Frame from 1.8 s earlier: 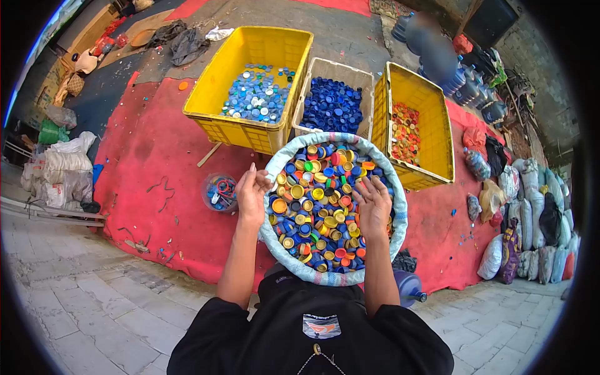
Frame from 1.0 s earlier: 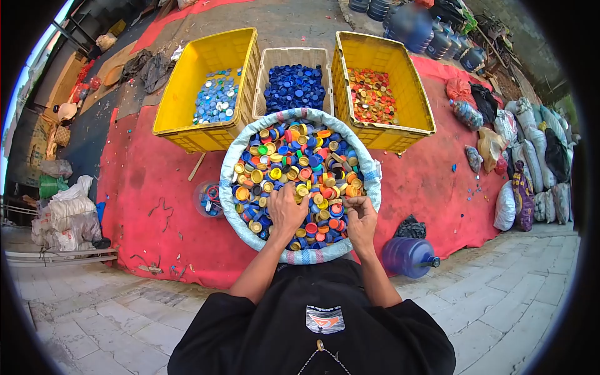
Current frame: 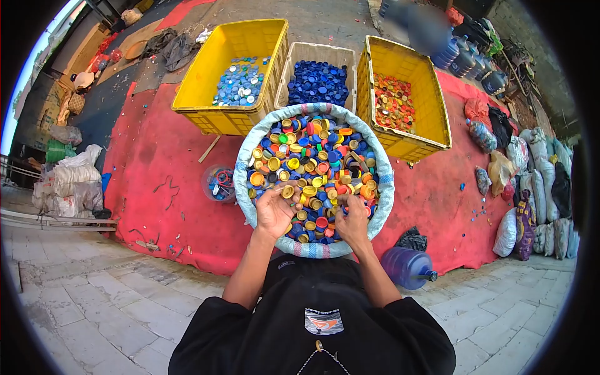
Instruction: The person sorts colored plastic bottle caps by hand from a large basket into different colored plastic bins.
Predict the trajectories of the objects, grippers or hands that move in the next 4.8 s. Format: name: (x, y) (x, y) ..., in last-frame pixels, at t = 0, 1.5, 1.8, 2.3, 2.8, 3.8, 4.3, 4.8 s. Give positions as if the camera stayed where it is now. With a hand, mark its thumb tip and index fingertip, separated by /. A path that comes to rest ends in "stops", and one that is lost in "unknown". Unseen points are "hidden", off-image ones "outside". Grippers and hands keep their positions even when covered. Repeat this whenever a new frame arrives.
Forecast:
bunch of gold bottle caps: (288, 191) hidden hidden (288, 198) (283, 209) (336, 199) (365, 206) (415, 119)
bunch of yellow bottle caps: hidden (373, 220) (369, 217) (363, 211) (367, 207) (375, 198) (398, 217) (431, 134)
left hand: (277, 185)/(294, 182) (331, 205)/(329, 190) (335, 201)/(337, 186) (283, 185)/(299, 183) (275, 196)/(291, 194) (331, 187)/(345, 183) (366, 216)/(374, 196) (416, 124)/(420, 115)
right hand: (340, 209)/(340, 199) (390, 214)/(377, 205) (384, 210)/(371, 202) (353, 204)/(356, 205) (321, 197)/(325, 184) (385, 201)/(377, 181) (392, 230)/(400, 203) (429, 139)/(432, 127)

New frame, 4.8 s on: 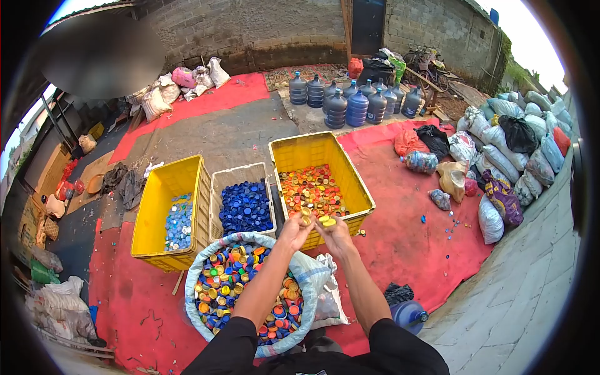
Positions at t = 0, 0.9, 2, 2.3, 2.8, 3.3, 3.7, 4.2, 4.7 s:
bunch of gold bottle caps: hidden hidden hidden (287, 308) (294, 327) (293, 324) (294, 317) (295, 309) (296, 301)
bunch of yellow bottle caps: hidden hidden hidden hidden hidden hidden (237, 292) (230, 316) (243, 315)
left hand: (306, 222)/(310, 211) (233, 308)/(234, 304) (231, 318)/(231, 314) (249, 303)/(245, 292) (263, 292)/(259, 276) (265, 293)/(260, 276) (231, 292)/(237, 283) (226, 308)/(229, 305) (265, 322)/(254, 309)
right hand: (324, 228)/(327, 213) (282, 298)/(285, 287) (262, 291)/(274, 280) (293, 306)/(288, 295) (304, 324)/(296, 317) (302, 320)/(295, 314) (294, 303)/(300, 295) (287, 299)/(295, 290) (297, 300)/(294, 295)

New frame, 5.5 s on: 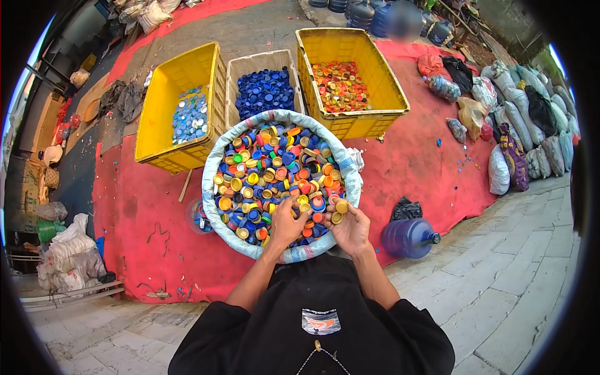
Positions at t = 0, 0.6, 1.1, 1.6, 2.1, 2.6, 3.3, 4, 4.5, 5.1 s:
bunch of gold bottle caps: (339, 211) (356, 198) (382, 167) hidden hidden hidden hidden hidden hidden hidden
bunch of yellow bottle caps: (303, 202) (320, 204) (353, 161) hidden hidden hidden hidden hidden hidden hidden
bunch of orange bottle caps: hidden hidden hidden hidden hidden hidden (318, 205) (359, 212) (353, 212) hidden
left hand: (310, 212)/(298, 195) (321, 191)/(332, 188) (356, 160)/(357, 150) (329, 104)/(325, 98) (269, 184)/(269, 177) (255, 219)/(255, 215) (278, 218)/(270, 208) (319, 204)/(307, 188) (316, 205)/(307, 186) (283, 202)/(286, 196)
right hand: (350, 203)/(336, 199) (364, 205)/(354, 182) (379, 173)/(379, 157) (377, 113)/(382, 109) (353, 184)/(352, 169) (300, 225)/(298, 207) (315, 204)/(318, 190) (366, 203)/(360, 199) (355, 201)/(351, 197) (339, 202)/(340, 184)

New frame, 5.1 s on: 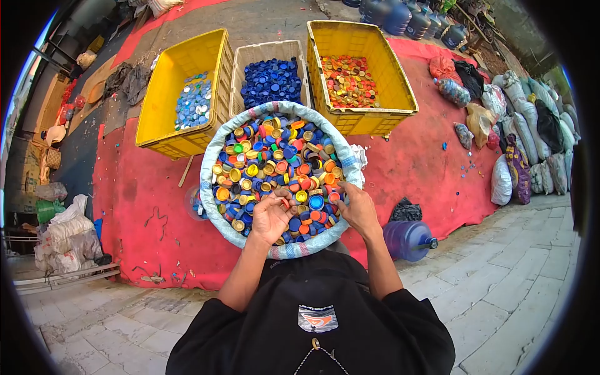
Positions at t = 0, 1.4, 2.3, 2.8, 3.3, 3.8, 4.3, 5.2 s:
bunch of orange bottle caps: hidden hidden (305, 217) (333, 200) (369, 196) (393, 145) hidden hidden
bunch of red-orange bottle caps: (285, 202) (282, 217) (266, 222) (289, 208) (325, 195) (368, 138) hidden hidden
left hand: (280, 197)/(285, 192) (280, 201)/(288, 200) (265, 210)/(268, 206) (288, 210)/(290, 195) (330, 203)/(335, 181) (375, 139)/(373, 130) (319, 132)/(309, 125) (237, 193)/(236, 189)
right hand: (339, 201)/(341, 183) (304, 203)/(310, 174) (303, 219)/(300, 204) (344, 193)/(328, 184) (373, 201)/(366, 179) (392, 151)/(389, 136) (378, 153)/(386, 140) (308, 203)/(311, 186)

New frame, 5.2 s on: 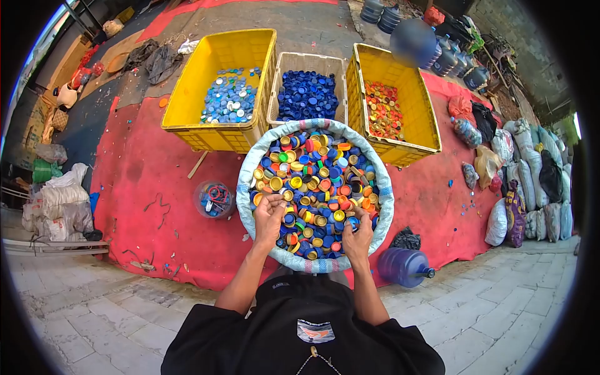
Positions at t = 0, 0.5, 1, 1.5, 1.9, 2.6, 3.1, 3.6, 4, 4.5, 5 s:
bunch of yellow bottle caps: hidden hidden hidden (272, 234) hidden hidden hidden hidden hidden (305, 248) (299, 242)
bunch of yellow and gold bottle caps: hidden hidden hidden hidden hidden (360, 246) (355, 249) (343, 244) (344, 245) (332, 244) (325, 239)
left hand: (285, 204)/(283, 200) (297, 190)/(290, 180) (302, 186)/(296, 184) (266, 220)/(270, 217) (297, 230)/(289, 227) (305, 224)/(312, 210) (308, 220)/(313, 207) (304, 233)/(307, 214) (313, 235)/(309, 226) (314, 228)/(313, 231) (305, 225)/(312, 221)
right hand: (350, 224)/(356, 209) (341, 229)/(344, 213) (355, 232)/(355, 218) (347, 224)/(343, 209) (344, 222)/(339, 209) (368, 236)/(359, 230) (356, 238)/(351, 232) (329, 241)/(332, 232) (330, 243)/(335, 233) (318, 241)/(324, 225) (308, 236)/(316, 221)

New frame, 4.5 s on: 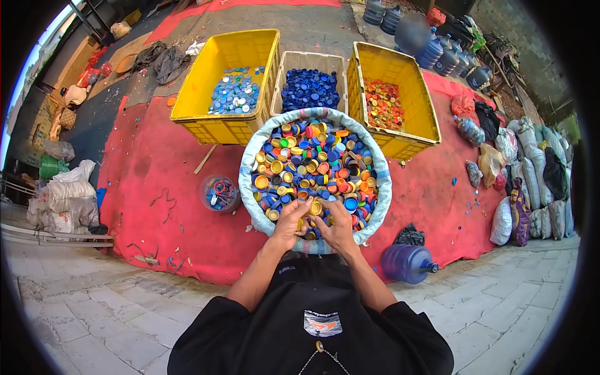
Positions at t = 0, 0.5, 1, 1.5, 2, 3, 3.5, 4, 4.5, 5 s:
bunch of yellow bottle caps: (302, 223) (297, 218) (293, 204) (332, 197) (387, 185) hidden hidden hidden hidden hidden
bunch of yellow and gold bottle caps: (329, 219) (322, 215) (317, 205) (363, 198) (406, 203) hidden hidden hidden hidden hidden
left hand: (311, 203)/(310, 207) (302, 200)/(309, 198) (292, 190)/(304, 190) (332, 199)/(341, 182) (387, 195)/(392, 177) (280, 193)/(280, 187) (271, 209)/(268, 205) (285, 210)/(276, 196) (290, 205)/(279, 190) (297, 199)/(302, 194)
right hand: (314, 217)/(321, 201) (305, 212)/(313, 197) (309, 201)/(315, 193) (370, 205)/(365, 183) (407, 211)/(409, 194) (358, 174)/(358, 155) (336, 164)/(327, 146) (355, 173)/(359, 160) (370, 217)/(357, 209) (357, 213)/(349, 217)

